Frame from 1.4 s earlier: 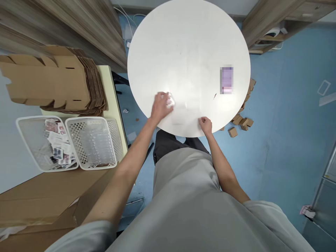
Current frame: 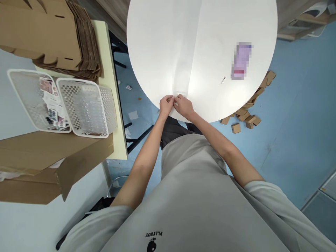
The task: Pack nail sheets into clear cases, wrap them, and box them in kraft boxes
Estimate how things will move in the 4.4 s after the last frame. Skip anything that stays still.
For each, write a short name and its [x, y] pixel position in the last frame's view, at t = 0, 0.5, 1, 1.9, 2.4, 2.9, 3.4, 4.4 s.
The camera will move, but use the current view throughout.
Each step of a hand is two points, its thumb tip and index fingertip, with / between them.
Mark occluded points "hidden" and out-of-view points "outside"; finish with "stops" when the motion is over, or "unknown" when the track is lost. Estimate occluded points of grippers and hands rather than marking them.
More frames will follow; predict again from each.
clear case of nail sheets: [180, 92] [181, 96] [182, 101] [184, 107] hidden hidden hidden hidden
translucent white wrapping strip: [185, 59] [184, 64] [184, 66] [183, 68] [182, 67] [181, 67] [185, 68] [186, 66]
left hand: [174, 97]/[174, 97] [172, 99]/[173, 99] [176, 98]/[175, 103] [179, 106]/[179, 102] [179, 97]/[183, 99] [182, 98]/[181, 97] [182, 93]/[182, 94] [188, 100]/[188, 89]
right hand: [173, 103]/[173, 103] [183, 99]/[187, 100] [182, 101]/[192, 106] [190, 112]/[182, 102] [187, 105]/[185, 99] [184, 96]/[189, 97] [183, 91]/[186, 86] [182, 99]/[183, 92]

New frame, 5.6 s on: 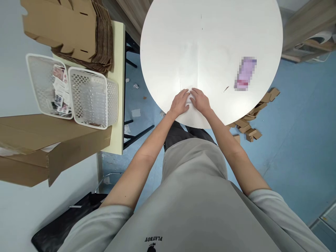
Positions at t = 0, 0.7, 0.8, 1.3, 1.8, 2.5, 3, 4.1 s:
translucent white wrapping strip: [190, 77] [190, 90] [190, 90] [190, 86] [192, 86] [192, 95] [192, 92] [193, 91]
left hand: [191, 104]/[192, 93] [189, 114]/[189, 106] [188, 112]/[189, 105] [188, 99]/[186, 99] [192, 102]/[191, 91] [187, 112]/[189, 102] [189, 100]/[188, 97] [190, 98]/[192, 92]
right hand: [190, 98]/[189, 91] [192, 115]/[190, 107] [192, 113]/[190, 106] [193, 96]/[195, 93] [190, 102]/[189, 93] [192, 112]/[191, 104] [194, 101]/[194, 97] [188, 100]/[190, 93]

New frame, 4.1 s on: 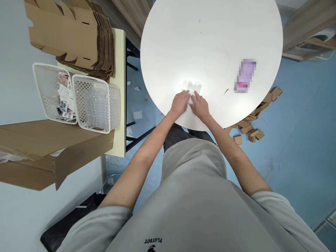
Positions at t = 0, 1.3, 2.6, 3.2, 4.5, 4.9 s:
translucent white wrapping strip: [193, 94] [179, 75] [166, 68] stops
kraft cardboard folding box: [63, 34] [63, 34] [67, 35] [65, 35] [196, 84] [194, 83]
left hand: [190, 101]/[192, 95] [173, 81]/[175, 72] [101, 61]/[100, 58] [91, 59]/[94, 59] [177, 104]/[187, 103] [175, 103]/[179, 95]
right hand: [189, 103]/[190, 96] [185, 78]/[187, 75] [141, 79]/[144, 80] [140, 89]/[140, 90] [218, 103]/[216, 101] [200, 86]/[207, 80]

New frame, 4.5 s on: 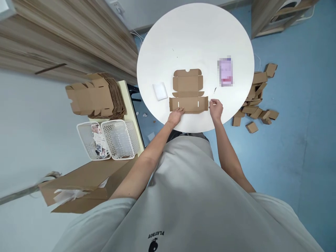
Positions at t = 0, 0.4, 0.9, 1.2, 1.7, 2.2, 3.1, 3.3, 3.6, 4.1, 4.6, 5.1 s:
translucent white wrapping strip: [160, 91] [160, 91] [160, 91] [160, 91] [160, 91] [160, 91] [160, 91] [160, 91] [160, 91] [160, 91] [160, 90] [166, 99]
kraft cardboard folding box: [188, 93] [186, 93] [186, 97] [187, 99] [186, 101] [187, 99] [186, 102] [187, 102] [185, 102] [188, 105] stops
left hand: [178, 115]/[186, 111] [176, 114]/[177, 107] unknown
right hand: [211, 101]/[209, 100] [192, 93]/[196, 86] [187, 115]/[193, 96] [188, 117]/[193, 99] [188, 118]/[193, 100] [187, 118]/[193, 101] [197, 114]/[201, 106] [203, 117]/[202, 117] [196, 116]/[197, 116] [197, 115]/[197, 117] [199, 115]/[200, 122] [203, 125]/[201, 128]

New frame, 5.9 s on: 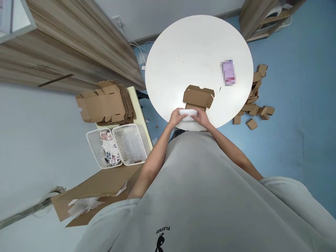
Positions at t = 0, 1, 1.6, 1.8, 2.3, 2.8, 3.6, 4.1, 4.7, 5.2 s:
translucent white wrapping strip: [188, 113] [193, 113] [195, 112] [195, 112] hidden hidden hidden hidden hidden hidden
kraft cardboard folding box: [197, 102] [197, 102] [198, 105] [199, 105] [197, 114] [196, 116] [196, 117] [197, 105] [196, 106] [196, 107]
left hand: [187, 114]/[185, 111] [188, 111]/[189, 112] [189, 98]/[187, 88] [188, 100]/[186, 87] [186, 121]/[187, 113] [187, 123]/[188, 121] [189, 122]/[189, 124] [186, 109]/[187, 106] [186, 112]/[188, 108] [188, 113]/[187, 108]
right hand: [191, 115]/[191, 110] [196, 113]/[198, 114] [208, 105]/[210, 100] [208, 105]/[209, 98] [201, 126]/[203, 115] [203, 123]/[202, 121] [205, 123]/[202, 124] unknown

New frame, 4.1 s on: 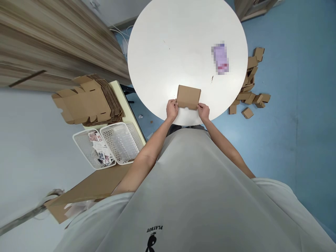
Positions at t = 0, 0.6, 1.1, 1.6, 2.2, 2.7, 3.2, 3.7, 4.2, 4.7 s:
kraft cardboard folding box: [188, 97] [188, 99] [187, 100] [187, 100] [190, 99] [189, 99] [188, 99] [194, 101] [209, 102] [236, 111]
left hand: [177, 103]/[178, 99] [177, 106]/[179, 102] [179, 107]/[178, 101] [177, 110]/[178, 103] [177, 101]/[179, 102] [178, 102]/[177, 99] [177, 101]/[175, 97] [183, 100]/[177, 100] [202, 111]/[195, 106] [228, 121]/[222, 114]

